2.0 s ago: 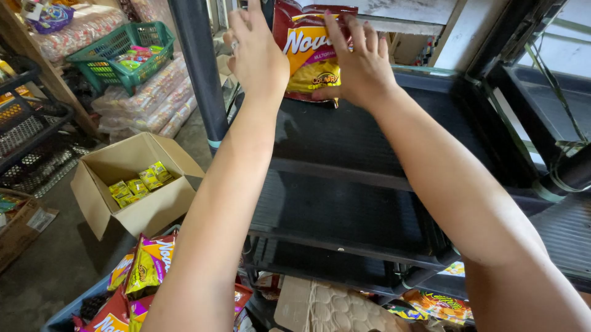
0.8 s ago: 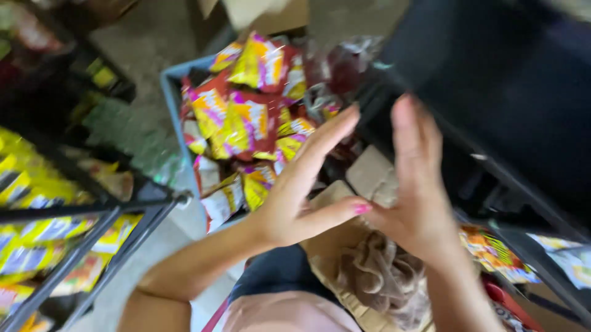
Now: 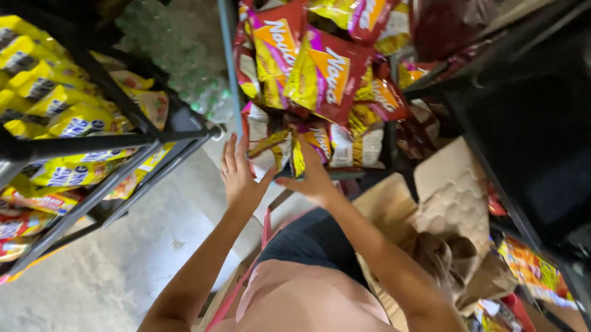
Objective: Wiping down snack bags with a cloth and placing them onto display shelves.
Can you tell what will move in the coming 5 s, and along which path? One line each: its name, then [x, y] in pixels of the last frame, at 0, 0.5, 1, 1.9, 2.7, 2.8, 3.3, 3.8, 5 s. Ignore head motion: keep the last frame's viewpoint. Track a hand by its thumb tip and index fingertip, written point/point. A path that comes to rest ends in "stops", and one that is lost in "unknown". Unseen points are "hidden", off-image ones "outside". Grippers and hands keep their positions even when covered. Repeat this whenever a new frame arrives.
red and yellow Nova snack bag: [271, 154] [270, 158] [330, 171] [462, 258] [415, 229] [402, 211] [412, 263] [417, 244] [507, 265]
brown cloth: [445, 263] [445, 263] [445, 263] [445, 263] [440, 310] [450, 302] outside outside outside
left hand: [274, 170]/[245, 136] [273, 176]/[249, 152] [313, 210]/[304, 175] [462, 262]/[454, 236] [415, 214]/[426, 228] [396, 194]/[412, 211] [414, 231]/[423, 239] [418, 208]/[433, 202] [509, 301]/[523, 280]
right hand: [275, 183]/[298, 134] [265, 190]/[286, 143] [355, 187]/[349, 159] [469, 296]/[525, 286] [433, 278]/[437, 274] [469, 289]/[470, 281] outside outside outside/[551, 325]

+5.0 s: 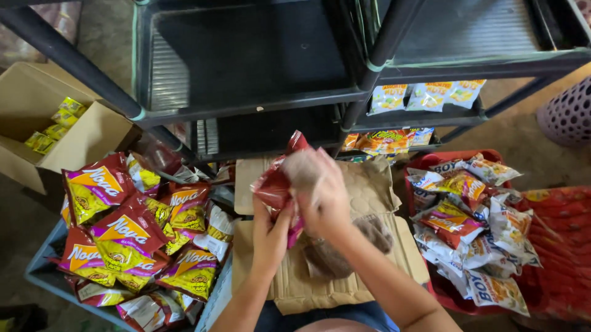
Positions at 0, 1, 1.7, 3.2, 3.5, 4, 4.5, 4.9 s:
red and yellow Nova snack bag: [282, 184] [292, 175] [285, 189] [280, 183] [269, 183] [290, 187] [309, 194] [304, 202]
brown cloth: [319, 198] [301, 208] [314, 203] [335, 186] [328, 192] [331, 214] [340, 215] [341, 209]
left hand: [288, 203]/[276, 188] [296, 214]/[276, 178] [291, 215]/[273, 181] [276, 207]/[272, 195] [260, 209]/[256, 202] [285, 219]/[282, 206] [297, 224]/[258, 153] [308, 208]/[289, 175]
right hand: [298, 186]/[300, 190] [287, 213]/[287, 208] [308, 200]/[304, 199] [320, 166]/[314, 159] [338, 154]/[314, 156] [324, 186]/[314, 172] [331, 204]/[340, 179] [324, 213]/[328, 178]

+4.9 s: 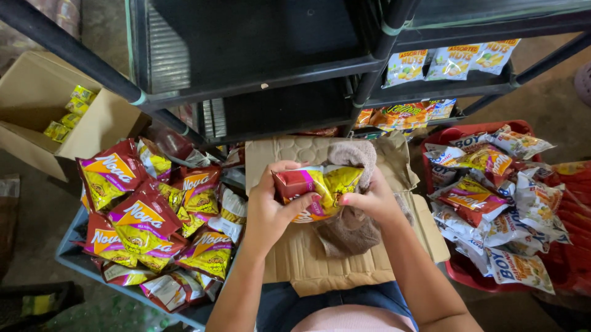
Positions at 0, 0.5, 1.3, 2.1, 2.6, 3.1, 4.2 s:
red and yellow Nova snack bag: [317, 192] [314, 200] [291, 208] [308, 203] [310, 198] [309, 205] [323, 245]
brown cloth: [356, 198] [355, 190] [318, 196] [333, 190] [353, 200] [370, 211] [382, 243]
flattened cardboard sheet: [337, 214] [337, 214] [337, 214] [337, 214] [337, 214] [337, 214] [297, 209]
left hand: [320, 198]/[299, 165] [315, 208]/[300, 174] [302, 215]/[288, 192] [310, 213]/[303, 187] [301, 218]/[298, 192] [303, 221]/[300, 194] [317, 251]/[314, 241]
right hand: [338, 202]/[341, 165] [341, 182]/[348, 166] [292, 189]/[301, 181] [315, 180]/[328, 175] [346, 177]/[355, 180] [404, 167]/[397, 170] [383, 198]/[392, 197]

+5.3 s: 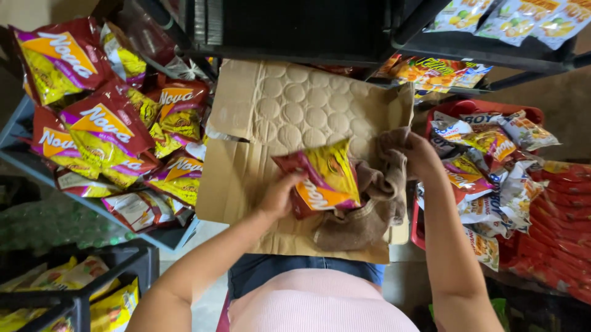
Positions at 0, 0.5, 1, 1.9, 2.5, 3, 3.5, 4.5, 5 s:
red and yellow Nova snack bag: [321, 179] [324, 203] [312, 201] [316, 205] [321, 170] [293, 137] [292, 117] [317, 123] [314, 148]
brown cloth: [377, 194] [384, 181] [365, 186] [376, 186] [390, 182] [328, 133] [344, 119] [355, 167] [371, 154]
flattened cardboard sheet: [305, 161] [291, 158] [284, 160] [284, 161] [283, 173] stops
left hand: [309, 174]/[306, 165] [312, 208]/[305, 199] [299, 204]/[292, 197] [305, 209]/[300, 201] [305, 173]/[300, 160] [310, 141]/[292, 113] [295, 129]/[271, 103] [300, 141]/[279, 109] [295, 170]/[298, 102]
right hand: [389, 152]/[389, 139] [378, 139]/[393, 133] [359, 144]/[369, 141] [388, 130]/[378, 127] [399, 135]/[408, 131] [311, 133]/[313, 129] [331, 117]/[327, 105] [371, 125]/[370, 109] [347, 152]/[374, 124]

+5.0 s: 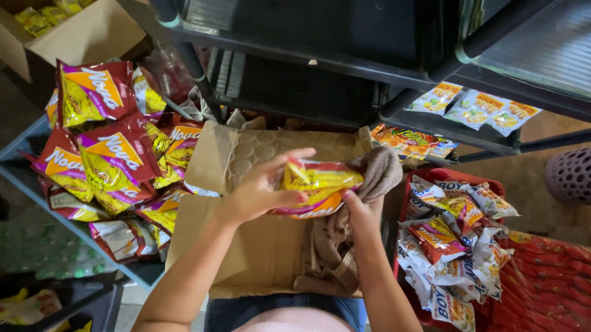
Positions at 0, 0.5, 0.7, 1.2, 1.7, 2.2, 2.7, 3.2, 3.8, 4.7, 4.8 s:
red and yellow Nova snack bag: [316, 188] [303, 169] [300, 178] [309, 163] [295, 176] [293, 178] [326, 164] [294, 150] [286, 169] [320, 149] [339, 146]
brown cloth: [360, 198] [320, 193] [325, 184] [300, 189] [337, 175] [329, 222] [326, 239] [337, 193] [325, 165] [341, 176] [370, 165]
left hand: [304, 201]/[309, 150] [294, 192]/[302, 157] [299, 182]/[300, 161] [279, 171]/[293, 154] [266, 172]/[292, 165] [249, 142]/[275, 140] [262, 136]/[267, 98] [262, 161]/[258, 135] [276, 163]/[285, 149] [314, 175]/[315, 153] [342, 191]/[350, 164]
right hand: [340, 195]/[363, 174] [325, 204]/[336, 174] [316, 181]/[319, 176] [285, 198]/[291, 195] [332, 169]/[328, 173] [355, 155]/[339, 151] [339, 167]/[335, 158] [320, 186]/[327, 173] [311, 162]/[316, 167] [324, 196]/[342, 151] [365, 173]/[359, 142]

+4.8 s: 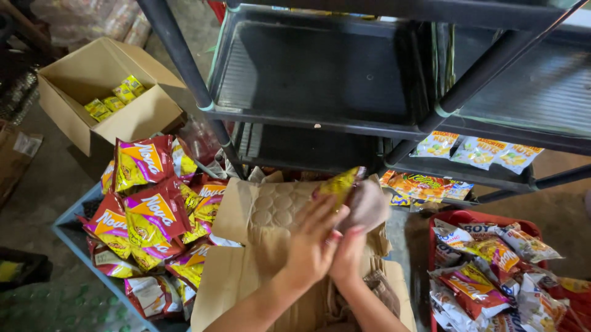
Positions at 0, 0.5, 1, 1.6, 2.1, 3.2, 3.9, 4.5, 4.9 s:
red and yellow Nova snack bag: [336, 194] [337, 198] [349, 211] [356, 220] [341, 198] [365, 211] [318, 239] [309, 230] [297, 231]
brown cloth: [366, 208] [367, 219] [393, 211] [396, 197] [370, 224] [356, 193] [349, 238] [341, 233] [307, 218]
left hand: [342, 233]/[346, 208] [356, 233]/[365, 212] [381, 259]/[392, 237] [387, 277]/[401, 255] [362, 228]/[368, 205] [363, 257]/[378, 241] [268, 249]/[303, 230] [313, 237]/[298, 203] [313, 234]/[300, 223]
right hand: [360, 215]/[355, 189] [374, 232]/[345, 219] [403, 227]/[371, 200] [411, 223]/[376, 198] [381, 228]/[362, 227] [379, 220]/[363, 207] [335, 248]/[345, 209] [325, 232]/[334, 211] [305, 230]/[300, 215]

